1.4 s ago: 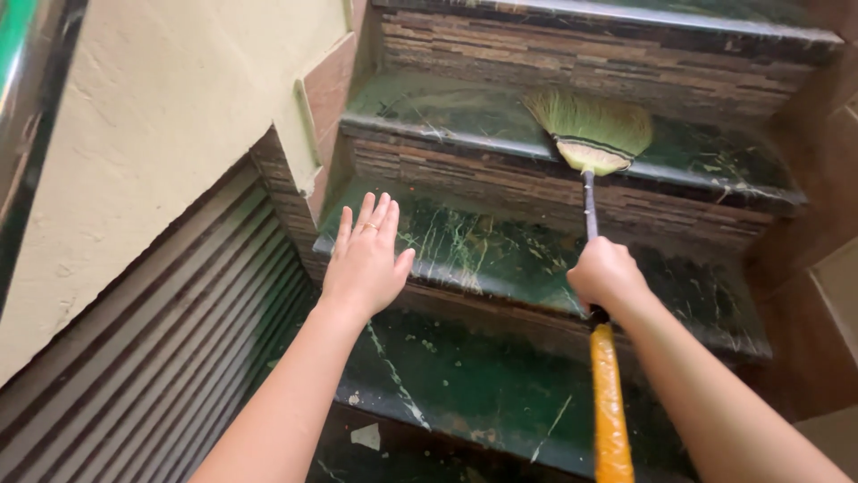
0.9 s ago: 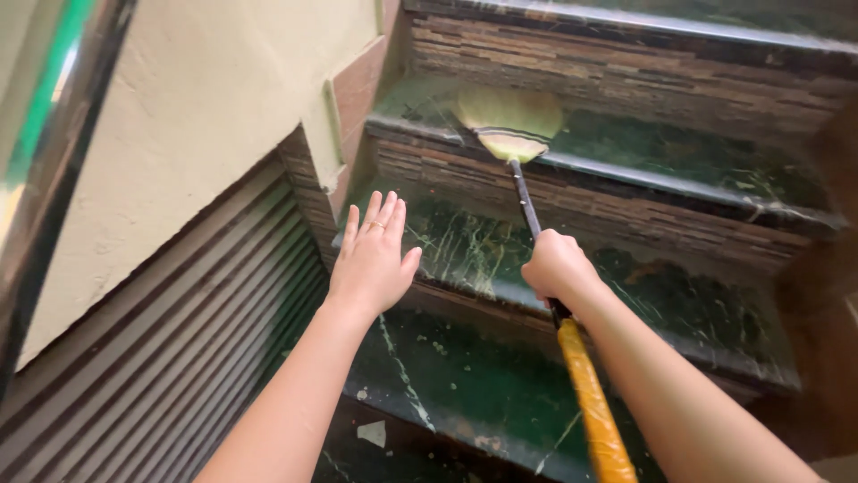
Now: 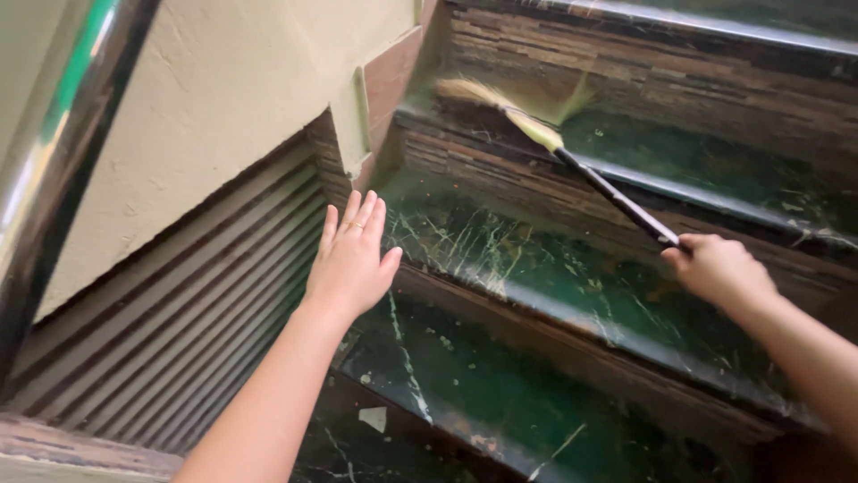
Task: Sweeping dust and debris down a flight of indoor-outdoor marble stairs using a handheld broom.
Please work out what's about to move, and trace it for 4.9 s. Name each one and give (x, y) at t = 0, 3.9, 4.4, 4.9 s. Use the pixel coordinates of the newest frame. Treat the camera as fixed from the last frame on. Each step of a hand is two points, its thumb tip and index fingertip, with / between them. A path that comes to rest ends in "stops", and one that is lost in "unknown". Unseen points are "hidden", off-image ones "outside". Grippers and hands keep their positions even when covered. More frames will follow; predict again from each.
straw broom with black and yellow handle: (599, 182) (616, 174) (610, 228) (632, 337)
left hand: (397, 252)/(376, 199) (376, 251)/(349, 202) (385, 271)/(361, 221) (429, 334)/(410, 280)
right hand: (663, 258)/(679, 248) (727, 262)/(725, 255) (747, 335)/(747, 306) outside/(785, 478)

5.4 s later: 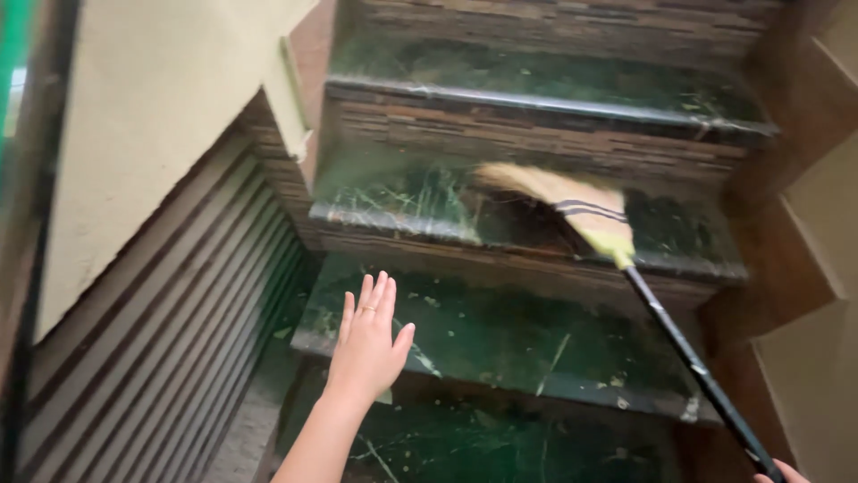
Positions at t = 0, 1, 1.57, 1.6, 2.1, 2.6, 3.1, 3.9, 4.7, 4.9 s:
straw broom with black and yellow handle: (664, 319) (642, 336) (689, 333) (684, 330) (691, 336) (656, 332) (651, 317) (541, 322) (570, 292) (548, 303)
left hand: (409, 327)/(386, 278) (461, 344)/(445, 294) (463, 342)/(449, 293) (463, 341)/(449, 292) (456, 338)/(439, 289) (452, 338)/(433, 290) (446, 338)/(426, 290) (428, 340)/(406, 294) (404, 341)/(378, 297) (403, 340)/(375, 295)
right hand: (769, 453)/(779, 442) (713, 476)/(717, 449) (705, 434)/(708, 409) (700, 429)/(702, 405) (722, 477)/(736, 440) (688, 448)/(697, 410) (688, 466)/(704, 422) (593, 452)/(596, 399) (604, 393)/(612, 352) (595, 412)/(597, 366)

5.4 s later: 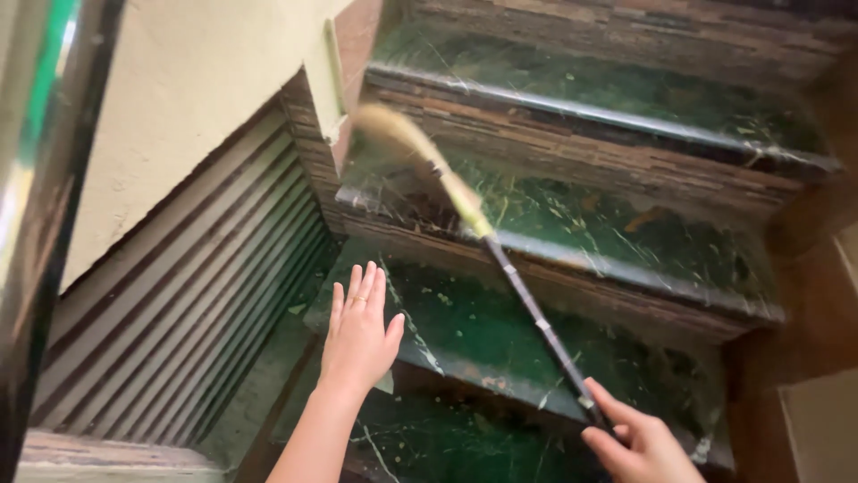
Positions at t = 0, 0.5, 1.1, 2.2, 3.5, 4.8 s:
straw broom with black and yellow handle: (520, 288) (516, 286) (458, 270) (455, 274) (424, 295) hidden
left hand: (400, 318)/(377, 269) (388, 299)/(364, 250) (372, 281)/(343, 233) (357, 270)/(325, 225) (341, 270)/(306, 226) (297, 291)/(254, 258)
right hand: (586, 435)/(587, 381) (559, 390)/(561, 345) (547, 395)/(538, 349) (551, 376)/(535, 331) (532, 371)/(507, 344) unknown

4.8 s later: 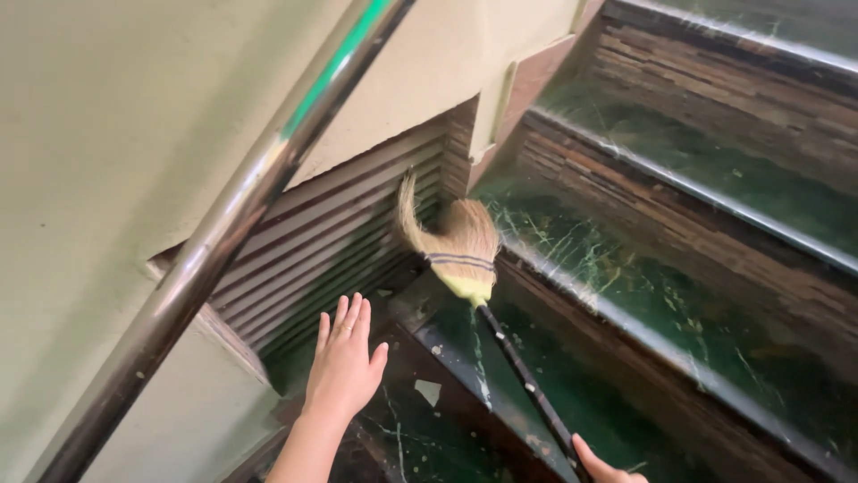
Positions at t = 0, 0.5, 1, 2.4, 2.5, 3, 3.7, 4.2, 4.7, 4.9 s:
straw broom with black and yellow handle: hidden hidden (525, 377) (518, 230) (510, 213) (480, 225) (487, 220) (449, 264) (493, 222) (476, 233)
left hand: (383, 346)/(361, 300) (379, 362)/(353, 320) (392, 378)/(368, 337) (379, 370)/(352, 333) (373, 374)/(346, 337) (364, 378)/(334, 343) (361, 383)/(329, 349) (358, 380)/(327, 347) (355, 386)/(325, 354) (357, 388)/(327, 357)

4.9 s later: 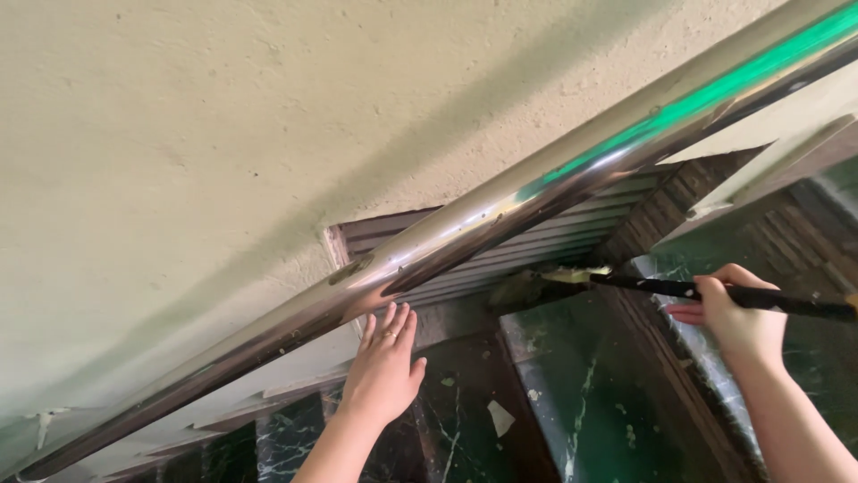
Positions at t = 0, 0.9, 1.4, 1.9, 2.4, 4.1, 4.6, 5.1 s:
straw broom with black and yellow handle: (633, 283) (563, 354) (571, 387) (604, 443) (585, 463) outside outside outside
left hand: (421, 360)/(409, 313) (420, 358)/(404, 310) (425, 363)/(412, 315) (467, 390)/(460, 338) (523, 431)/(537, 371) outside outside outside
right hand: (701, 277)/(695, 286) (718, 396)/(690, 395) (695, 440)/(674, 441) outside outside unknown

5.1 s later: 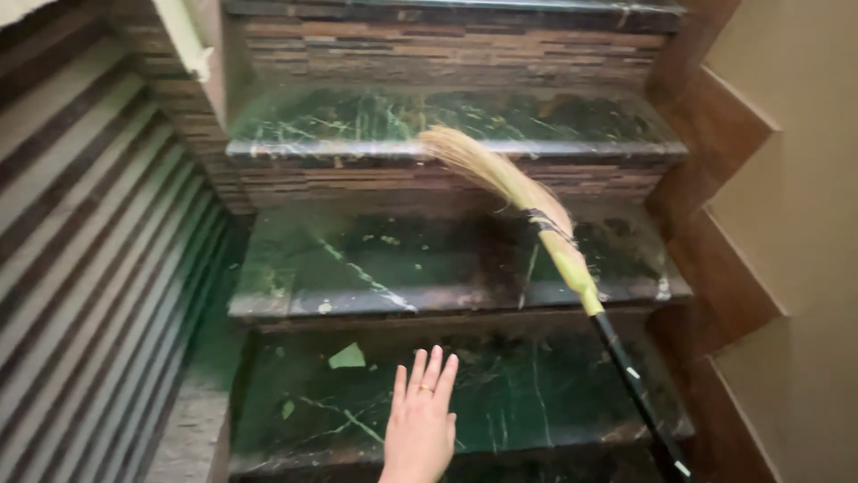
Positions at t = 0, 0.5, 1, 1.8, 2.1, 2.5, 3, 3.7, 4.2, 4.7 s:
straw broom with black and yellow handle: (621, 362) (743, 369) (626, 363) (678, 348) (716, 330) (687, 334) (717, 325) (678, 326) (665, 317) (685, 309)
left hand: (451, 418)/(450, 356) (492, 427)/(487, 362) (505, 422)/(497, 358) (505, 409)/(498, 347) (508, 407)/(502, 345) (511, 392)/(506, 331) (513, 385)/(508, 324) (512, 377)/(505, 318) (512, 365)/(507, 306) (501, 358)/(494, 300)
right hand: (742, 468)/(732, 438) (786, 473)/(778, 441) (695, 460)/(693, 428) (737, 434)/(736, 402) (793, 436)/(793, 400) (746, 413)/(742, 385) (772, 414)/(778, 389) (747, 425)/(745, 396) (702, 390)/(707, 369) (723, 400)/(729, 373)

